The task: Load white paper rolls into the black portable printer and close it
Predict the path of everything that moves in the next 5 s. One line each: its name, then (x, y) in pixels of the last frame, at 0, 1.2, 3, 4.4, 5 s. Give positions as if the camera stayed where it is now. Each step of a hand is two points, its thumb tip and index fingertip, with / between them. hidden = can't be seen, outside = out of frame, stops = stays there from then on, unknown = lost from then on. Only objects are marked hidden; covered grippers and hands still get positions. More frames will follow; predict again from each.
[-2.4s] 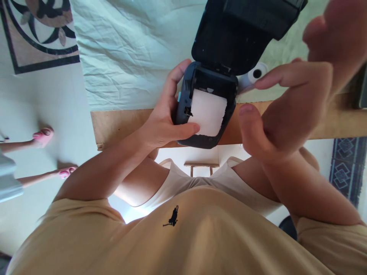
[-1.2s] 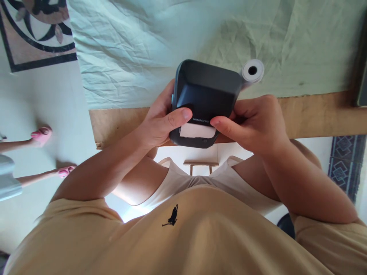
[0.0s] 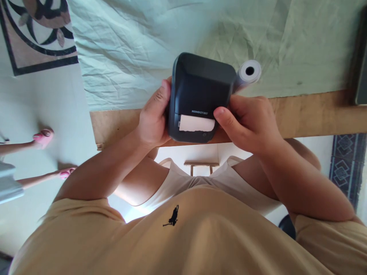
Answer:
black portable printer: (201, 98) (203, 99) (205, 105) (201, 104) (201, 104)
thin white paper roll with wide black core: hidden (205, 96) (339, 61) (283, 62) (300, 53)
left hand: (155, 79)/(190, 90) (184, 61)/(202, 72) (184, 81)/(208, 88) (178, 84)/(198, 92) (180, 85)/(197, 94)
right hand: (210, 108)/(236, 123) (244, 92)/(254, 116) (338, 55)/(309, 54) (261, 88)/(267, 47) (241, 93)/(238, 71)

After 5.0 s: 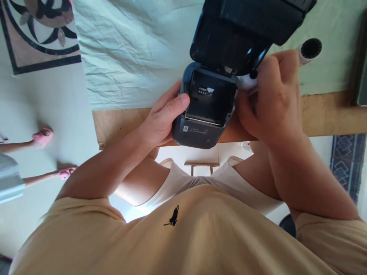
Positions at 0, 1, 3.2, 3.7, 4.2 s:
thick white paper roll with small core: (248, 81) (246, 118) (208, 109) hidden hidden
left hand: (186, 84)/(202, 93) (187, 83)/(204, 90) (194, 130)/(193, 61) (176, 104)/(201, 74) (180, 80)/(203, 66)
right hand: (244, 93)/(242, 71) (236, 130)/(238, 113) (249, 111)/(259, 104) (219, 119)/(223, 67) (213, 126)/(221, 65)

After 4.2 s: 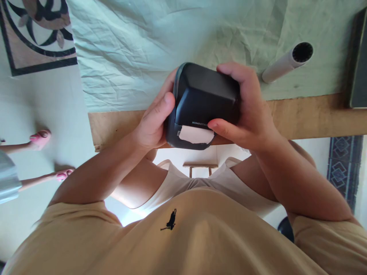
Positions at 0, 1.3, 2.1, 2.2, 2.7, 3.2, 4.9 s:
thick white paper roll with small core: hidden hidden (204, 108) (204, 109) (209, 114) hidden (246, 83)
left hand: (172, 84)/(197, 70) (170, 76)/(181, 111) (182, 85)/(199, 96) (183, 85)/(200, 98) (190, 89)/(202, 103) (175, 72)/(198, 98) (164, 79)/(199, 93)
right hand: (207, 130)/(213, 70) (204, 137)/(207, 70) (287, 69)/(297, 107) (245, 85)/(258, 113) (205, 118)/(211, 103) unknown

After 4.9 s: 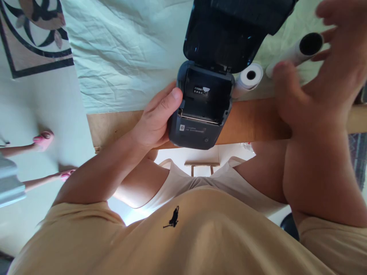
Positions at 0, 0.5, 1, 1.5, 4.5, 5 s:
black portable printer: (201, 102) (201, 102) (201, 102) (198, 102) (199, 104) (197, 96)
thin white paper roll with wide black core: (296, 54) (291, 56) (303, 47) hidden hidden hidden
left hand: (161, 77)/(198, 91) (154, 78)/(194, 94) (162, 77)/(197, 94) (164, 78)/(195, 95) unknown
right hand: (273, 76)/(301, 21) (287, 77)/(292, 24) (286, 68)/(312, 6) unknown

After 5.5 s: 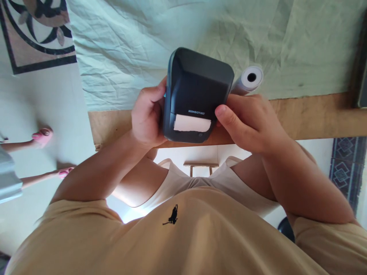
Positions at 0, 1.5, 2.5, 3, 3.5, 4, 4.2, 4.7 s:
black portable printer: (197, 95) (202, 94) (196, 102) (199, 101) stops
thin white paper roll with wide black core: hidden (198, 104) (200, 103) (258, 85) (335, 62) (291, 54) (286, 57) (286, 57)
left hand: (164, 82)/(185, 84) (173, 76)/(188, 88) (167, 85)/(195, 94) (171, 83)/(200, 90) (170, 88)/(202, 84) (184, 35)/(218, 52) unknown
right hand: (212, 105)/(227, 123) (244, 104)/(277, 131) (206, 105)/(209, 95) unknown

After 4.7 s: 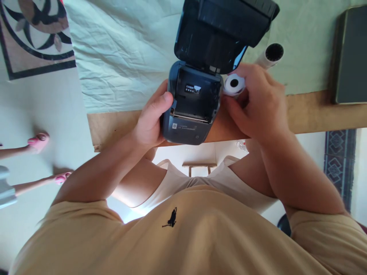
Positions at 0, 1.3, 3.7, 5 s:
thick white paper roll with small core: (233, 86) (213, 103) hidden hidden
left hand: (165, 27)/(200, 41) (163, 84)/(188, 89) unknown
right hand: (227, 99)/(226, 77) (208, 113)/(200, 93) (199, 119)/(201, 74) (198, 131)/(204, 69)

